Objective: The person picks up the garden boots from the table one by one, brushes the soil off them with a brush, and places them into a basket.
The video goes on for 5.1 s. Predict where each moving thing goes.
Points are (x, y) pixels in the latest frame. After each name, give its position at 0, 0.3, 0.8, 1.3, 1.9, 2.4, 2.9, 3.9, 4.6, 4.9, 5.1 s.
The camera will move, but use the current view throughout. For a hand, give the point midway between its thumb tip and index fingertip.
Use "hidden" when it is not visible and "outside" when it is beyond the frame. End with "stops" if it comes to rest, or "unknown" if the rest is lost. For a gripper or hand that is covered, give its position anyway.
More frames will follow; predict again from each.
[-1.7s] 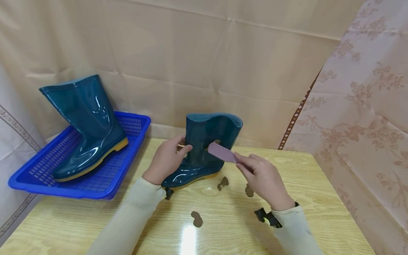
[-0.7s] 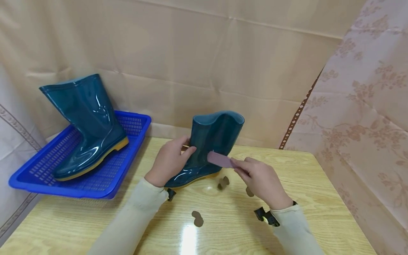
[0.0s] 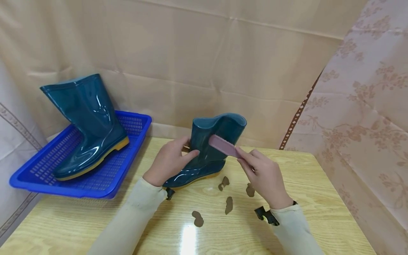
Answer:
mauve cleaning brush: (228, 149) (228, 164) (227, 148) (225, 161) (223, 154) (226, 162) (220, 155) (217, 151) (224, 164) (220, 156) (221, 153)
left hand: (198, 147) (195, 144) (197, 145) (194, 147) (195, 145) (191, 142) (193, 143) (191, 145) stops
right hand: (238, 157) (236, 166) (238, 156) (234, 164) (233, 161) (234, 165) (231, 162) (228, 159) (232, 168) (228, 162) (229, 160)

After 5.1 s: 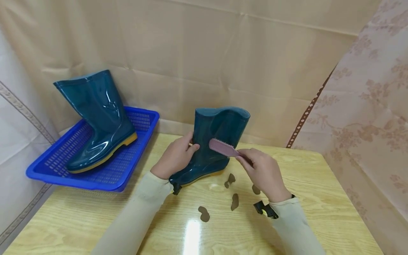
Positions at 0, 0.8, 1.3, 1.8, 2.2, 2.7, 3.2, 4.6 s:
mauve cleaning brush: (228, 150) (227, 153) (224, 156) (226, 164) (226, 155) (225, 154) (223, 153) (223, 161)
right hand: (236, 158) (235, 160) (232, 162) (232, 167) (233, 161) (232, 160) (232, 161) (230, 165)

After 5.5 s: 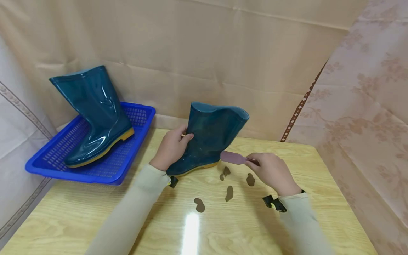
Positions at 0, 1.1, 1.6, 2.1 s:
teal rubber garden boot: (207, 139) (189, 124) (164, 112) (136, 101)
mauve cleaning brush: (238, 159) (268, 161) (273, 162) (274, 161)
left hand: (194, 133) (167, 117) (145, 107) (122, 97)
right hand: (246, 164) (276, 167) (280, 169) (281, 169)

